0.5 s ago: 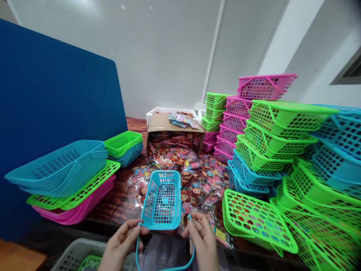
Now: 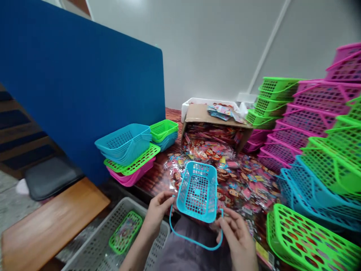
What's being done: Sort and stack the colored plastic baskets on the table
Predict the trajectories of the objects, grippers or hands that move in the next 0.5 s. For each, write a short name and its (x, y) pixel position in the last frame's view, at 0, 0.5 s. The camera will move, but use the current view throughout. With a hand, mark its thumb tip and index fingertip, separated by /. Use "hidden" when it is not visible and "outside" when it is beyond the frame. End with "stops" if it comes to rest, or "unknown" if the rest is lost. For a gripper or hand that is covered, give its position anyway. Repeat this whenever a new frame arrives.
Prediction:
right hand: (221, 218)/(223, 211) (221, 209)/(223, 204)

